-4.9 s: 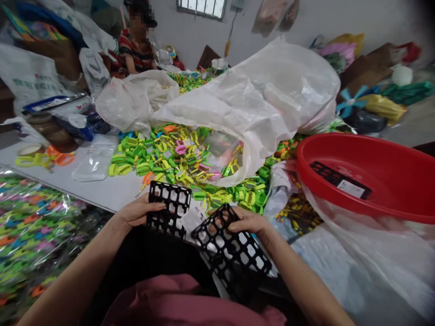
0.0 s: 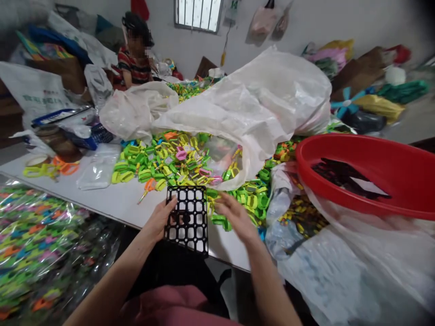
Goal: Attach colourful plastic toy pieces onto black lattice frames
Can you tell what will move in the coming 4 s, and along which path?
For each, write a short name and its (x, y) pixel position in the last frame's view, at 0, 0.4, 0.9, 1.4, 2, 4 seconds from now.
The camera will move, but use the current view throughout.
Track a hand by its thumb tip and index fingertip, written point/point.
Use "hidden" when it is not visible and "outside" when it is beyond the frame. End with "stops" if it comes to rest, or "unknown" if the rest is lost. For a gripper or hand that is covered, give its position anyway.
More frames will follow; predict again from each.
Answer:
black lattice frame: (186, 220) (161, 239) (164, 225) (166, 229) (169, 220) (159, 224)
orange toy watch: (150, 186) (150, 186) (147, 187) (157, 195) (155, 201) (131, 199)
green toy watch: hidden hidden hidden hidden (169, 184) (164, 193)
left hand: (181, 197)/(181, 201) (153, 213)/(153, 219) (155, 226)/(149, 209) (166, 232)/(161, 216) (165, 235)/(165, 215) (152, 230)/(151, 216)
right hand: (227, 201)/(225, 192) (180, 202)/(180, 198) (145, 196)/(143, 197) (149, 208)/(154, 206) (146, 209)/(147, 211) (147, 203)/(152, 202)

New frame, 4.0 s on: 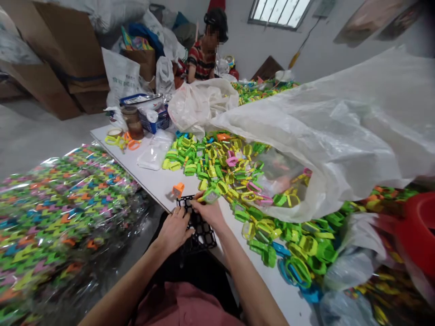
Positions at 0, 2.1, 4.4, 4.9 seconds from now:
green toy watch: (211, 197) (183, 192) (187, 195) (187, 193)
pink toy watch: (232, 161) (232, 161) hidden (218, 207)
left hand: (190, 228)/(191, 213) (192, 198)/(193, 190) (190, 186)/(187, 177) (197, 198)/(194, 191)
right hand: (195, 201)/(198, 202) (215, 194)/(213, 195) (233, 158)/(229, 159) (225, 212)/(222, 209)

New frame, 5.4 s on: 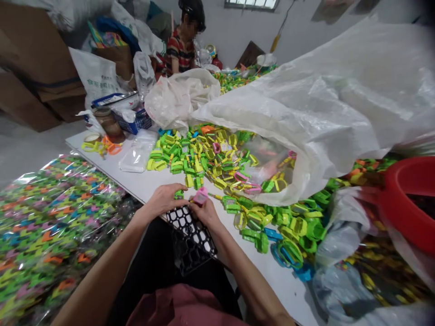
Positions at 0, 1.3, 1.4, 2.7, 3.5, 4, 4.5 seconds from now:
black lattice frame: (191, 237) (176, 224) (174, 224) (181, 229) (179, 228) (179, 220) (179, 212)
green toy watch: (179, 194) (172, 187) hidden hidden hidden hidden hidden
green toy watch: hidden (199, 179) (199, 179) hidden (180, 189) hidden hidden
yellow toy watch: hidden hidden hidden (199, 181) (199, 181) (202, 185) (206, 189)
left hand: (189, 199)/(188, 188) (177, 188)/(174, 171) (184, 194)/(185, 180) (184, 195)/(183, 183) (185, 191)/(181, 185) (187, 176)/(184, 177) (184, 174)/(181, 168)

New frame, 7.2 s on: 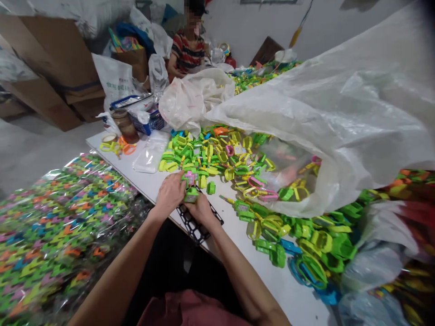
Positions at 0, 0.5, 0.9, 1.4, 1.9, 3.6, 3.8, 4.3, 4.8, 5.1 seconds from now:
black lattice frame: (200, 220) (196, 219) (193, 211) (194, 218) (195, 224) (196, 220) (195, 220) (193, 227) (194, 223) (194, 222)
green toy watch: (190, 186) (181, 188) (175, 188) (179, 192) hidden hidden hidden hidden hidden hidden
yellow toy watch: hidden hidden (211, 166) (199, 194) (185, 195) (183, 194) (183, 194) hidden hidden hidden
pink toy watch: hidden hidden hidden hidden hidden (220, 218) (214, 206) (195, 198) (199, 194) (197, 192)
left hand: (183, 182)/(184, 173) (183, 190)/(185, 180) (176, 189)/(179, 181) (182, 196)/(183, 189) (188, 195)/(190, 186) (186, 195)/(187, 186) (185, 183)/(181, 173) (189, 188)/(185, 179) (203, 189)/(204, 177) (197, 187)/(198, 179)

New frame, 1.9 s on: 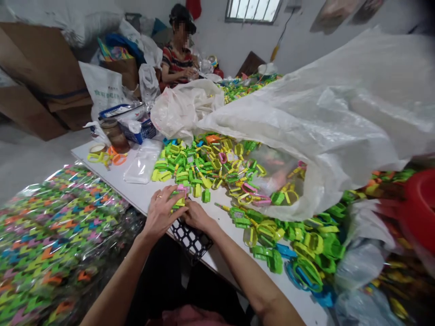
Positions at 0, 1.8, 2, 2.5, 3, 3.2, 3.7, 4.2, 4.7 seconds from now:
pink toy watch: hidden (215, 226) (209, 214) (189, 207) (193, 202) (191, 201) (185, 197) hidden hidden
left hand: (182, 205)/(183, 195) (180, 204)/(180, 195) (178, 192)/(173, 182) (183, 196)/(178, 188) (197, 197)/(197, 184) (191, 195)/(191, 186) (184, 177)/(184, 169) (197, 199)/(193, 201) (197, 196)/(197, 192)
right hand: (180, 212)/(174, 210) (212, 217)/(210, 218) (210, 215)/(207, 216) (185, 211)/(182, 207) (187, 211)/(184, 205) (184, 211)/(180, 207) (212, 195)/(208, 195) (219, 209)/(217, 208) unknown

